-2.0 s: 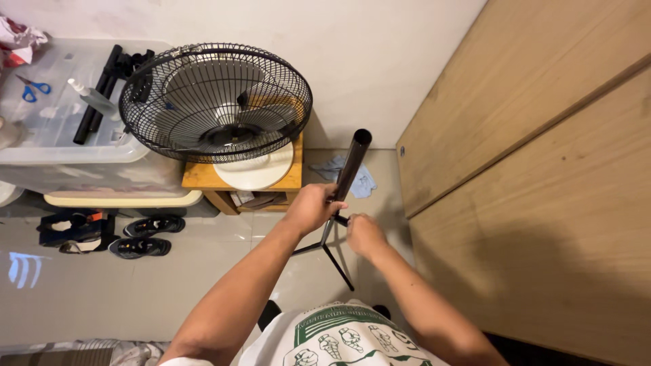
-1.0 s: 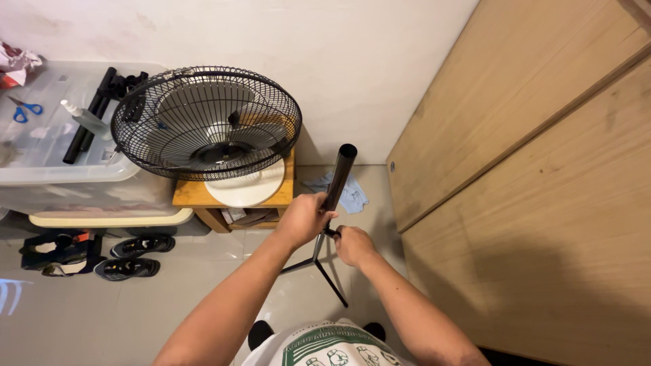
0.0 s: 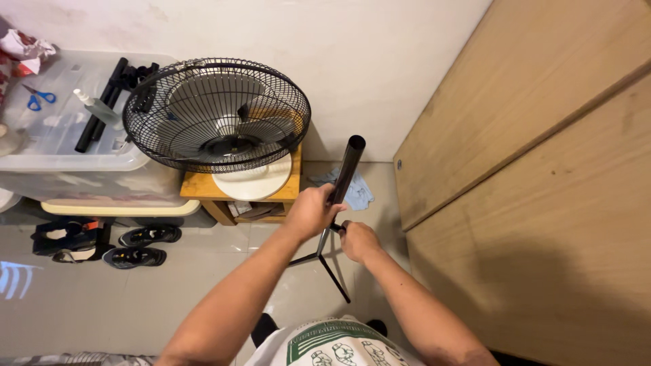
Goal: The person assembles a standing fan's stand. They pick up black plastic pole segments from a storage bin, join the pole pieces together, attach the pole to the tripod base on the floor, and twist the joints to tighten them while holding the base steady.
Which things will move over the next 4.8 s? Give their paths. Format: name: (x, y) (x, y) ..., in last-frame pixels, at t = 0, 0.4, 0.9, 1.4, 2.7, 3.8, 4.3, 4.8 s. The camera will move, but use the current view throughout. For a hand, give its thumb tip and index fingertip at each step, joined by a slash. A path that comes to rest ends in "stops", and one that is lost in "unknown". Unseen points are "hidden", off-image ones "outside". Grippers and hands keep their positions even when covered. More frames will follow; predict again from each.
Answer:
black pole segment: (346, 174) (345, 175) (344, 174) (342, 177) (337, 185) (337, 178) (335, 186) (347, 177)
black three-pronged connector: (335, 226) (333, 227) (332, 227) (326, 223) (323, 226) (322, 222) (315, 225) (331, 223)
left hand: (345, 208)/(333, 199) (341, 209)/(334, 200) (342, 207)/(334, 200) (315, 223)/(298, 208) (309, 227)/(300, 227) (310, 224)/(301, 223) (312, 225)/(304, 223) (314, 224)/(306, 221)
right hand: (339, 228)/(341, 230) (337, 228)/(339, 229) (336, 228)/(338, 229) (334, 208)/(352, 182) (321, 161)/(337, 171) (309, 167)/(327, 172) (305, 187)/(336, 171) (328, 164)/(337, 164)

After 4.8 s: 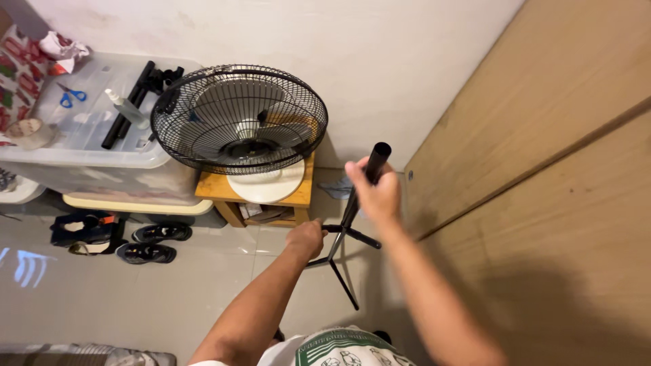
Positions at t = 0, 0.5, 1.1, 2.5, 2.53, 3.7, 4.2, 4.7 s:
black pole segment: (365, 184) (361, 187) (362, 188) (368, 187) (367, 190) (334, 188) (175, 199) (94, 186)
black three-pronged connector: (346, 229) (343, 232) (344, 229) (347, 225) (346, 226) (351, 216) stops
left hand: (329, 228)/(321, 226) (326, 231)/(318, 228) (328, 230)/(320, 228) (331, 226)/(323, 224) (330, 227)/(323, 225) (290, 241)/(284, 246) (159, 235)/(170, 239) (95, 221)/(95, 219)
right hand: (348, 171)/(355, 171) (336, 189)/(351, 197) (345, 179)/(360, 188) (362, 157)/(367, 163) (361, 159)/(366, 167) (384, 122)/(369, 135) (263, 171)/(258, 162) (266, 162)/(258, 167)

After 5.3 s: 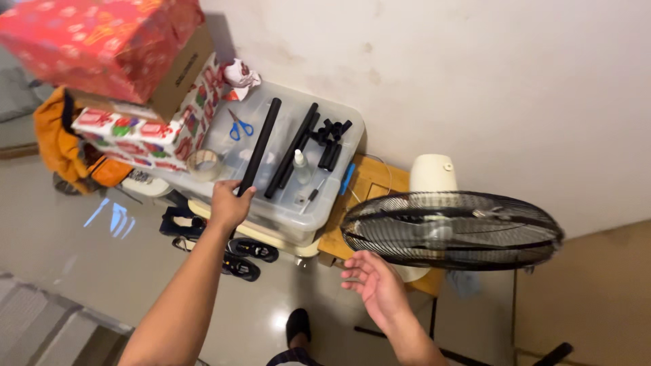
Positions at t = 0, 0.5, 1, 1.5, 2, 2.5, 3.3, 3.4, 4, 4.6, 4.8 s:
black pole segment: (256, 158) (280, 139) (285, 141) (286, 142) (286, 154) stops
black three-pronged connector: (549, 359) (549, 359) (549, 359) (549, 359) (549, 359) (549, 359) (549, 359) (549, 359) outside outside outside
left hand: (259, 182)/(244, 176) (279, 154)/(269, 148) (285, 158)/(277, 148) (285, 158)/(276, 147) (275, 161)/(264, 154) (290, 208)/(282, 198) outside outside outside outside outside
right hand: (369, 254)/(357, 259) (332, 242)/(324, 246) (325, 242)/(319, 246) (328, 239)/(321, 245) (330, 244)/(322, 249) (393, 292)/(380, 294) outside outside outside outside outside

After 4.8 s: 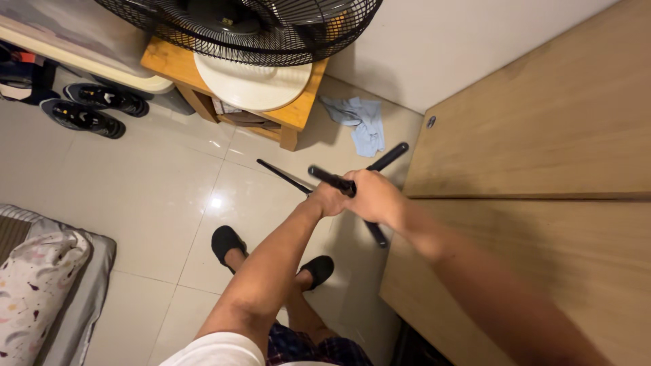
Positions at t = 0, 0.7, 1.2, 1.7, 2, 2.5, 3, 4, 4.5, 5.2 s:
black three-pronged connector: (350, 188) (353, 187) (383, 184) (457, 225) (464, 237) (473, 242) (454, 222) (431, 229) (425, 236) (403, 224)
black tripod base with pole: (311, 194) (312, 193) (287, 197) (174, 212) (114, 221) (123, 194) (17, 139) outside outside outside
left hand: (362, 199)/(363, 190) (360, 196)/(362, 188) (372, 193)/(362, 193) (392, 228)/(384, 226) (393, 256)/(381, 249) (387, 253)/(371, 251) (356, 230)/(348, 224) (330, 252)/(315, 250) (333, 265)/(313, 266) (329, 250)/(318, 244)
right hand: (345, 200)/(344, 187) (345, 196)/(346, 191) (371, 195)/(371, 192) (452, 229)/(446, 223) (447, 237)/(442, 249) (449, 252)/(454, 237) (427, 222)/(416, 222) (403, 231)/(393, 231) (399, 243)/(395, 237) (381, 228)/(372, 234)

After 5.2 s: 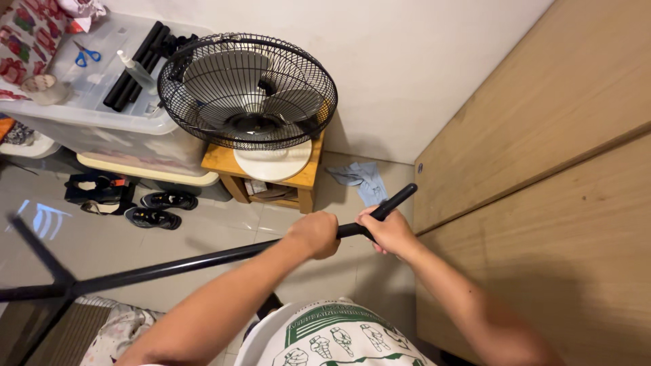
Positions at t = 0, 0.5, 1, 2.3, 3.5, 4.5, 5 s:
black three-pronged connector: (378, 216) (372, 216) (366, 228) (368, 237) (359, 243) (355, 253) (358, 253)
black tripod base with pole: (73, 289) (143, 278) (76, 288) (87, 260) (130, 252) (118, 282) (96, 289)
left hand: (333, 239)/(326, 237) (340, 244)/(330, 238) (335, 261)/(315, 256) (329, 256)/(319, 253) (333, 256)/(323, 255) (334, 272)/(319, 270) (343, 277)/(325, 275)
right hand: (361, 217)/(358, 224) (350, 223)/(355, 215) (345, 231)/(348, 226) (349, 240)/(350, 236) (340, 245)/(346, 239) (335, 255)/(340, 246) (342, 254)/(345, 245)

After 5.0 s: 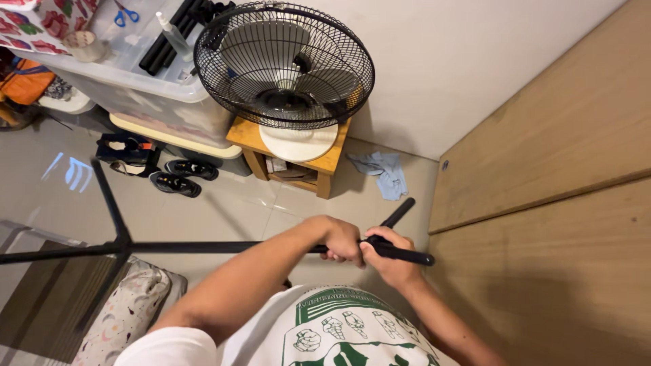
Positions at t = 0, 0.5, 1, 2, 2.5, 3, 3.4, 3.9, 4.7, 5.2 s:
black three-pronged connector: (380, 245) (381, 235) (379, 239) (372, 236) (372, 239) (376, 234) (380, 232) (408, 205) (434, 237) (448, 263)
black tripod base with pole: (125, 247) (171, 228) (187, 231) (189, 262) (179, 248) (194, 231) (199, 240) (266, 221) (340, 226) (363, 233)
left hand: (361, 267)/(343, 262) (362, 245)/(348, 244) (365, 252)/(353, 247) (358, 258)/(344, 257) (359, 256)/(345, 254) (356, 247)/(347, 247) (361, 244)/(352, 240) (360, 211)/(343, 221) (382, 211)/(365, 218) (396, 213)/(381, 222)
right hand: (364, 244)/(368, 235) (363, 236)/(369, 231) (362, 239)/(369, 235) (356, 238)/(363, 230) (357, 240)/(363, 233) (357, 237)/(363, 232) (361, 233)/(368, 227) (387, 202)/(389, 201) (424, 243)/(433, 225) (440, 276)/(455, 251)

